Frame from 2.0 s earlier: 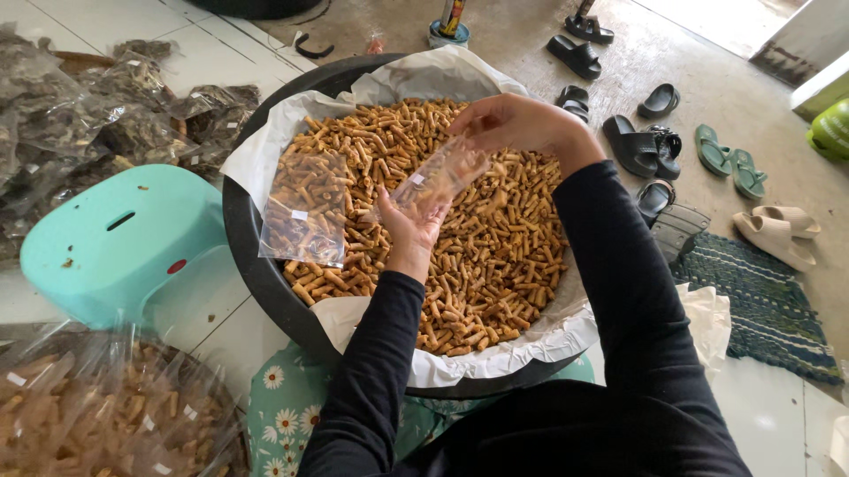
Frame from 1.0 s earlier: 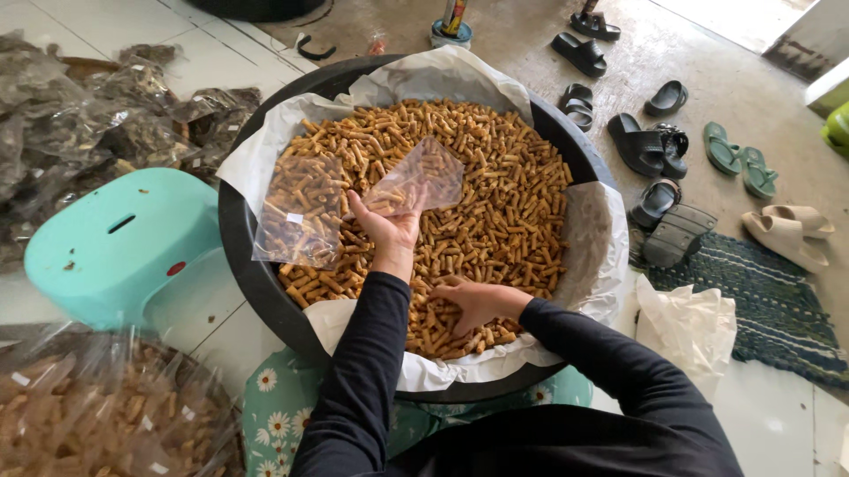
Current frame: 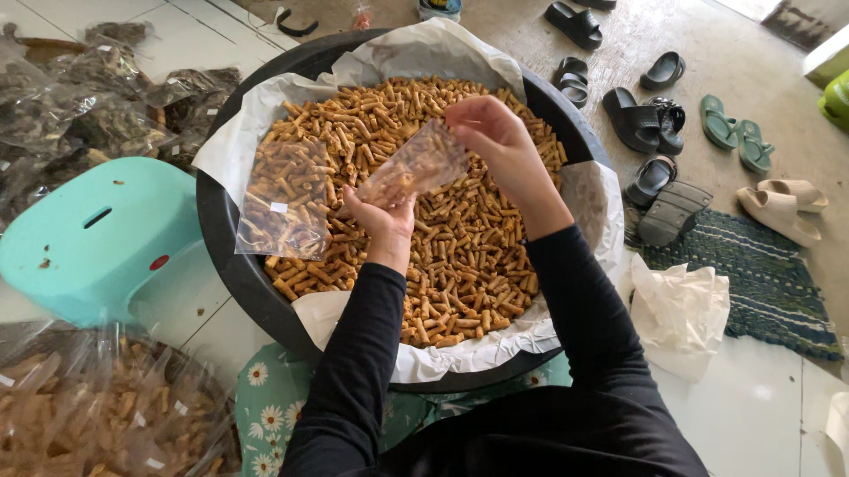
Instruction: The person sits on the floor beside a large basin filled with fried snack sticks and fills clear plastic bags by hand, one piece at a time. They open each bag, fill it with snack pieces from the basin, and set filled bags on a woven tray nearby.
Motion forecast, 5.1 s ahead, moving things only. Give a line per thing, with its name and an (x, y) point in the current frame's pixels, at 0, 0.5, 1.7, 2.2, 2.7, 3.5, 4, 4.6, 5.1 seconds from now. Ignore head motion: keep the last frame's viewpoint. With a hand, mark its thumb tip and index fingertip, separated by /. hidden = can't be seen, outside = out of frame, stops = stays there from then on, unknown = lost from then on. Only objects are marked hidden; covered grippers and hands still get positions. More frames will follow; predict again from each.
clear plastic bag with white label: (411, 167) (412, 173) (458, 198) outside outside outside outside hidden hidden
clear plastic bag with white label: (284, 200) (284, 200) (284, 200) (284, 200) (284, 200) (284, 200) (284, 200) (275, 206) (455, 199)
left hand: (345, 190)/(373, 171) (359, 156)/(372, 145) (394, 182)/(408, 178) (56, 476)/(57, 470) outside outside/(504, 430) (474, 387)/(490, 359) (333, 134)/(331, 139) (444, 159)/(454, 152)
right hand: (461, 131)/(456, 116) (462, 239)/(456, 213) (481, 172)/(493, 168) (504, 162)/(511, 156) (472, 195)/(476, 187) (471, 206)/(471, 197) (470, 211)/(474, 198) (463, 198)/(466, 187) (484, 171)/(487, 150)

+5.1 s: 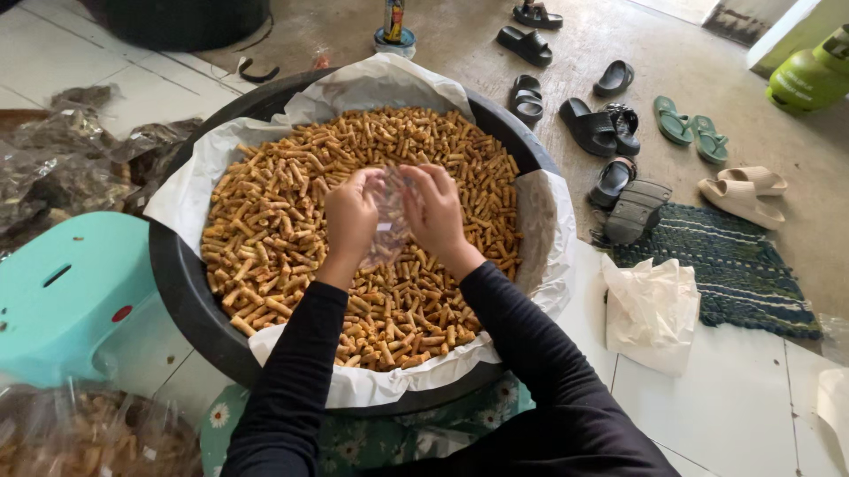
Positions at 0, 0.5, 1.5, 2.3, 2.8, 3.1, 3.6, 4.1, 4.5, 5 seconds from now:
clear plastic bag with white label: (387, 216) (391, 196) (307, 185) (348, 164) (381, 181) (260, 186) (321, 176) (331, 175) (330, 174) (304, 171)
handful of fried snack sticks: hidden hidden hidden hidden hidden hidden hidden (356, 321) (403, 147) (302, 195)
left hand: (371, 179)/(381, 171) (388, 190)/(375, 188) (390, 190)/(392, 193) (353, 204)/(279, 167) (374, 182)/(363, 159) (203, 166)/(168, 156) (244, 175)/(275, 170) (257, 186)/(291, 189) (258, 186)/(297, 188) (234, 186)/(293, 162)
right hand: (405, 186)/(403, 166) (414, 187)/(402, 178) (390, 216)/(380, 207) (388, 218)/(375, 194) (385, 219)/(373, 180) (335, 283)/(316, 242) (344, 352)/(309, 309) (370, 334)/(342, 315) (400, 176)/(404, 166) (352, 136)/(354, 130)

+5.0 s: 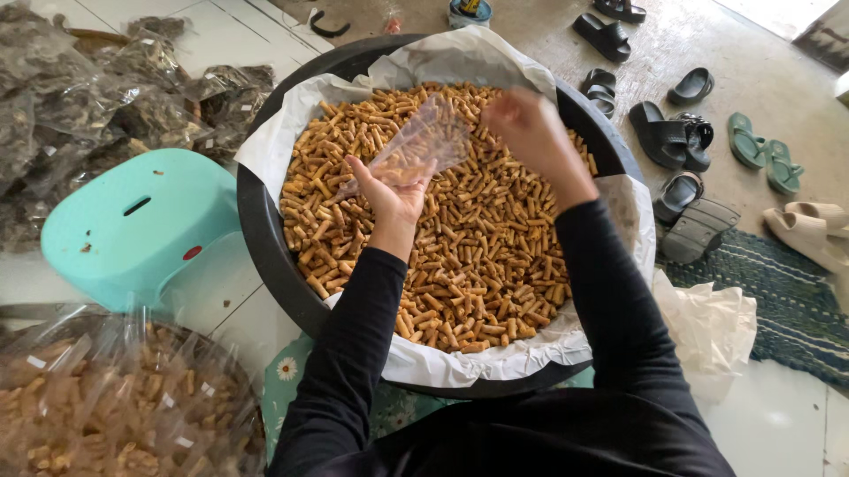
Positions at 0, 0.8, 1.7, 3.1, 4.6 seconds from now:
clear plastic bag with white label: (411, 148) (427, 153) (422, 151) (412, 158) (102, 329)
left hand: (341, 154)/(397, 136) (354, 158)/(395, 156) (344, 169)/(378, 160) (368, 152)/(380, 153) (59, 379)/(74, 336)
right hand: (483, 123)/(482, 117) (485, 346)/(445, 310) (468, 97)/(462, 92) (469, 177)/(472, 177) (478, 240)/(473, 212)

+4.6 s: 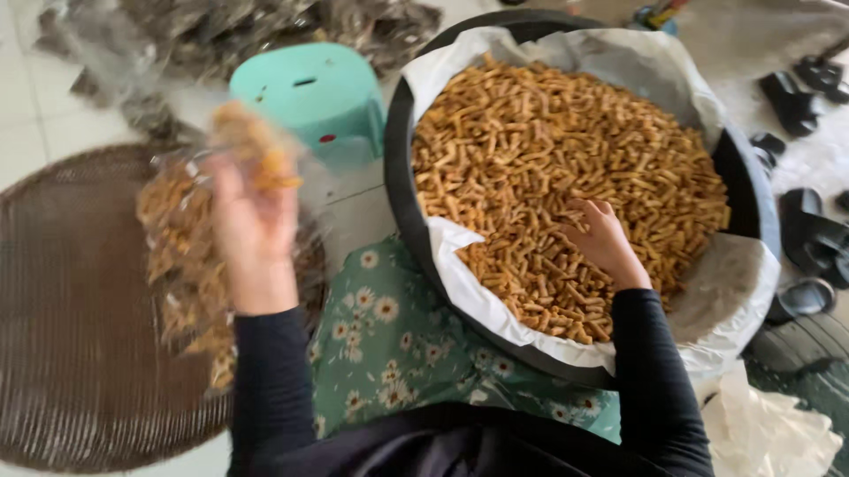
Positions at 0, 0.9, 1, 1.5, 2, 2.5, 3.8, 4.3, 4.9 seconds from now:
clear plastic bag with white label: (259, 148) (241, 361) (241, 361) (241, 361) hidden hidden hidden hidden hidden
clear plastic bag with white label: hidden hidden hidden hidden hidden hidden (613, 165) (572, 140) (622, 182)
left hand: (221, 169)/(240, 145) (428, 379)/(420, 350) (493, 448)/(498, 391) (486, 456)/(528, 438) (512, 473)/outside outside (615, 197)/(591, 178) (638, 229)/(602, 215) (615, 165)/(615, 155)
right hand: (563, 228)/(571, 202) (558, 238)/(567, 211) (558, 241)/(567, 215) (559, 244)/(565, 216) (559, 245)/(567, 219) (560, 248)/(566, 224) (609, 203)/(613, 187) (565, 225)/(567, 200) (608, 193)/(633, 156)

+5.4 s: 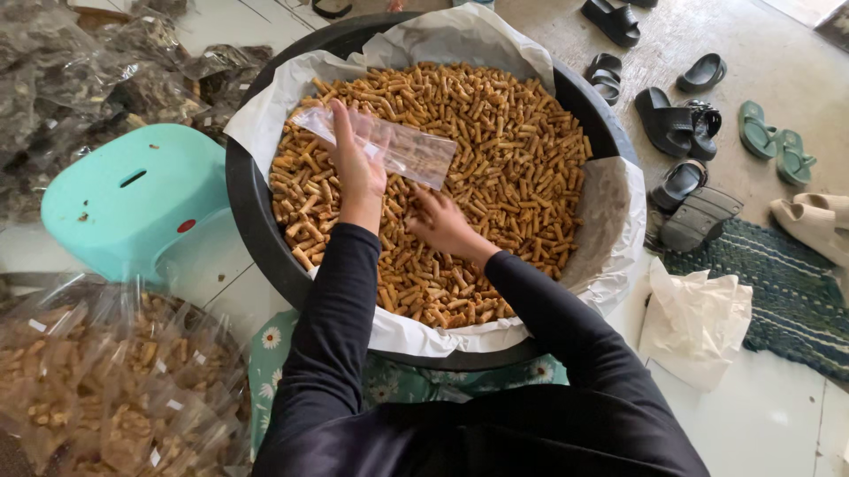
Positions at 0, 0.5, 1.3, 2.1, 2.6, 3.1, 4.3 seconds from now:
clear plastic bag with white label: (382, 143) (426, 139) (409, 132) (409, 130) (406, 133) (404, 131) (343, 153)
handful of fried snack sticks: hidden hidden hidden hidden (454, 285) (482, 108) (348, 161)
left hand: (332, 108)/(331, 100) (348, 137)/(389, 141) (336, 140)/(374, 140) (328, 141)/(390, 131) (326, 146)/(378, 172) (326, 150)/(378, 151) (297, 133)/(313, 131)
right hand: (406, 225)/(415, 184) (396, 299)/(384, 244) (484, 185)/(482, 169) (437, 247)/(438, 241) (474, 301)/(451, 281) (473, 129)/(470, 112) (458, 228)/(456, 189)

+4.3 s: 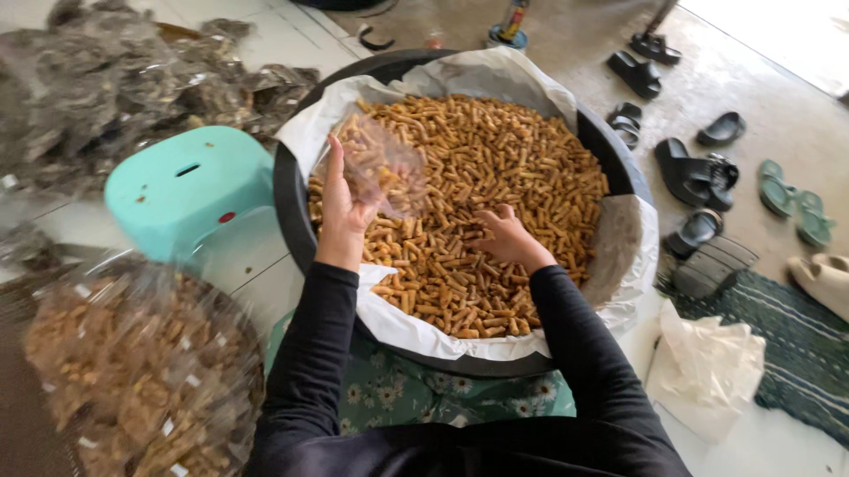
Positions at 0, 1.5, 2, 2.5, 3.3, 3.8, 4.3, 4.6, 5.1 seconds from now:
clear plastic bag with white label: (378, 164) outside outside outside outside hidden hidden hidden hidden
clear plastic bag with white label: hidden hidden hidden hidden (529, 356) (481, 166) (507, 171) (498, 166) (484, 150)
left hand: (340, 143)/(354, 144) outside (494, 465)/(509, 426) outside (510, 323)/(511, 324) (490, 140)/(469, 151) (502, 207)/(485, 171) (498, 212)/(478, 170) (472, 161)/(464, 160)
right hand: (472, 247)/(474, 210) (480, 251)/(481, 221) (478, 253)/(477, 224) (474, 257)/(474, 228) (480, 252)/(479, 222) (535, 182)/(544, 171) (507, 190)/(503, 177) (501, 187)/(501, 178) (486, 210)/(478, 174)

